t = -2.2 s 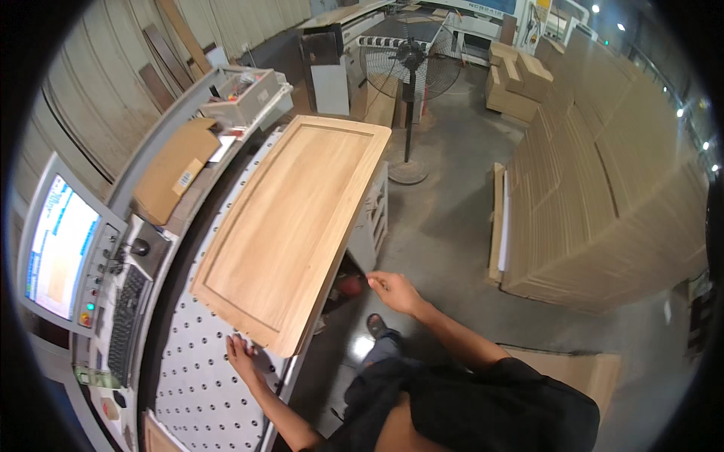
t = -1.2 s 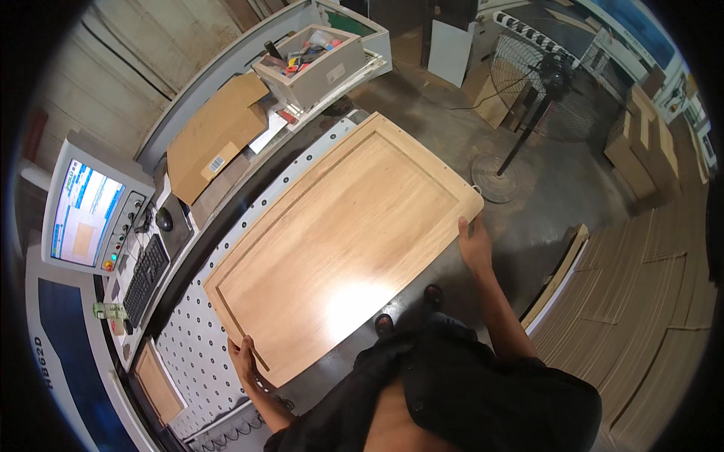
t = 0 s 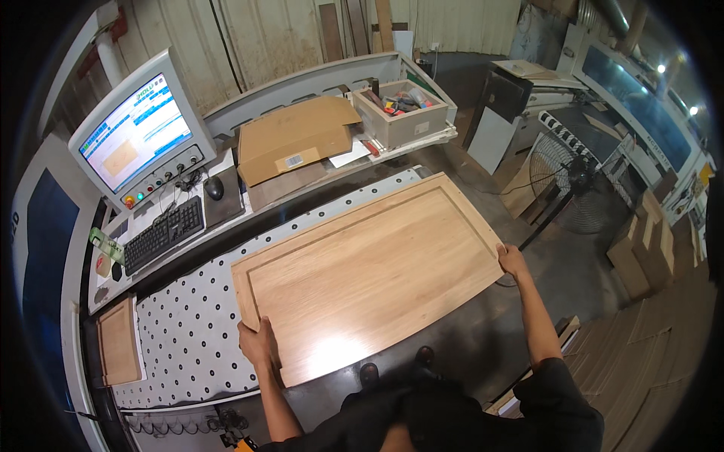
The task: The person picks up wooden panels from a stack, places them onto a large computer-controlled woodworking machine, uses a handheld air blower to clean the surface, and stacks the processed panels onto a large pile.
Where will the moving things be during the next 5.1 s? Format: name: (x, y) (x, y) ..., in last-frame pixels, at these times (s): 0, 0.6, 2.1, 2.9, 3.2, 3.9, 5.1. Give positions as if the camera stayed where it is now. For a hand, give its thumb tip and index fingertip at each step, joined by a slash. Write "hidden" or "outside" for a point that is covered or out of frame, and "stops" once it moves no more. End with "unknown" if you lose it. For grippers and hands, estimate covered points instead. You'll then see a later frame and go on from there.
large framed wooden panels: (368, 277) (395, 328) (416, 331) (497, 326) (542, 318) (592, 255) (635, 212)
left hand: (263, 319)/(250, 322) (244, 324)/(230, 320) (353, 238)/(324, 212) (558, 231)/(534, 195) (570, 223)/(541, 189) (586, 193)/(552, 172) (641, 170)/(619, 159)
right hand: (498, 245)/(500, 249) (496, 338)/(495, 348) (490, 306)/(471, 308) (544, 349)/(526, 343) (561, 369)/(551, 362) (608, 312)/(598, 312) (629, 255)/(620, 254)

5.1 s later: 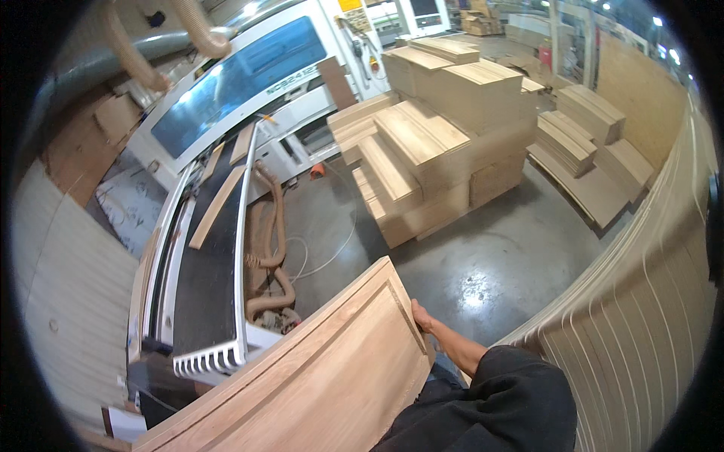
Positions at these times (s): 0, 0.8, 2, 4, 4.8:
large framed wooden panels: (322, 386) (406, 198) (552, 128) hidden hidden
left hand: outside (297, 133)/(279, 140) (496, 49)/(488, 49) unknown
right hand: (411, 298)/(401, 310) (481, 221)/(471, 229) (607, 231)/(602, 244) unknown

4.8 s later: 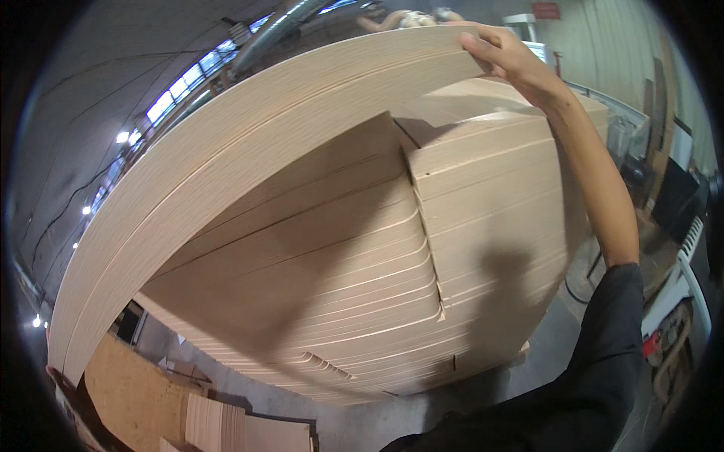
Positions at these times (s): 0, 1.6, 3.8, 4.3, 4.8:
large framed wooden panels: (249, 141) (173, 178) (222, 130) (257, 102) (263, 87)
right hand: (460, 41)/(451, 46) (526, 43)/(513, 29) (469, 60)/(485, 32) (373, 112)/(404, 78) (352, 124)/(374, 88)

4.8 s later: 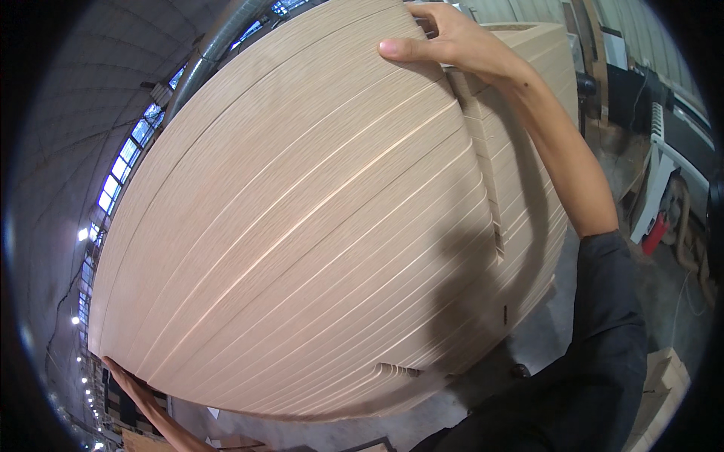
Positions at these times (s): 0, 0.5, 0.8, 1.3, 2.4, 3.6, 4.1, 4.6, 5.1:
large framed wooden panels: (215, 107) (204, 130) (200, 145) (205, 154) (164, 157) hidden hidden hidden hidden
left hand: (105, 361)/(106, 347) (107, 360)/(108, 345) (106, 355)/(112, 340) (122, 354)/(127, 338) (524, 359)/(517, 353) unknown
right hand: (389, 53)/(374, 37) (389, 32)/(373, 28) (387, 42)/(392, 31) (392, 37)/(392, 26) (595, 366)/(593, 371) (624, 360)/(618, 362) unknown

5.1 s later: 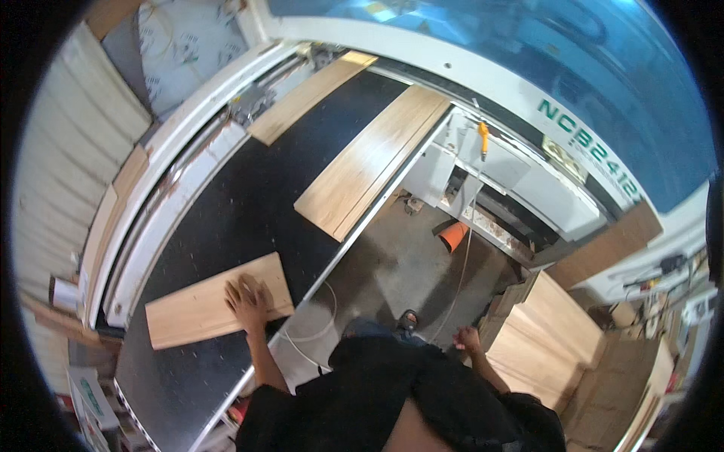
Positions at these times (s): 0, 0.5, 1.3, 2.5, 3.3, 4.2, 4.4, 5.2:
narrow grooved wooden board: (311, 96) (311, 96) (310, 95) (319, 117) (311, 150) (282, 190) (250, 220) (208, 297)
yellow air blow gun: (483, 136) (483, 136) (439, 90) (487, 131) hidden hidden hidden hidden
left hand: (258, 289)/(238, 278) (242, 262)/(226, 261) (293, 150)/(276, 142) (327, 120)/(312, 112) (267, 212)/(249, 212) (238, 271)/(224, 284) (259, 240)/(239, 252) (243, 275)/(225, 288)
right hand: (458, 327)/(455, 330) (470, 197)/(469, 193) (438, 99)/(441, 105) (483, 135)/(489, 132) (395, 108)/(397, 100) (357, 124)/(361, 131) (329, 163)/(329, 164) (331, 176)/(324, 186)

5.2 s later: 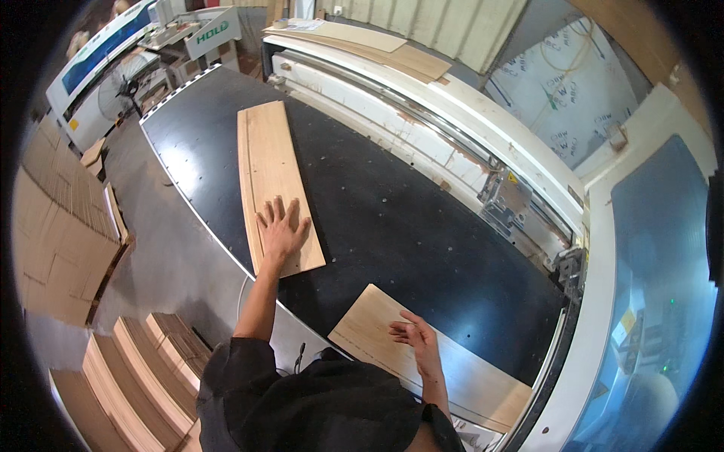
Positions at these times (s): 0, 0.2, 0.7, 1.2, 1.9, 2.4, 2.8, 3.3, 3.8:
narrow grooved wooden board: (441, 364) (441, 364) (492, 377) (537, 314) (555, 267) (550, 258) (527, 244) (514, 225) (521, 240)
left hand: (307, 221)/(293, 201) (301, 214)/(289, 196) (321, 227)/(314, 205) (416, 268)/(428, 246) (454, 251)/(464, 237) (470, 255)/(478, 235) (473, 257)/(473, 227) stops
right hand: (410, 326)/(402, 315) (445, 345)/(443, 335) (421, 400)/(444, 382) (488, 326)/(503, 312) (520, 302)/(534, 291) (526, 301)/(545, 304) (526, 302)/(547, 308) unknown

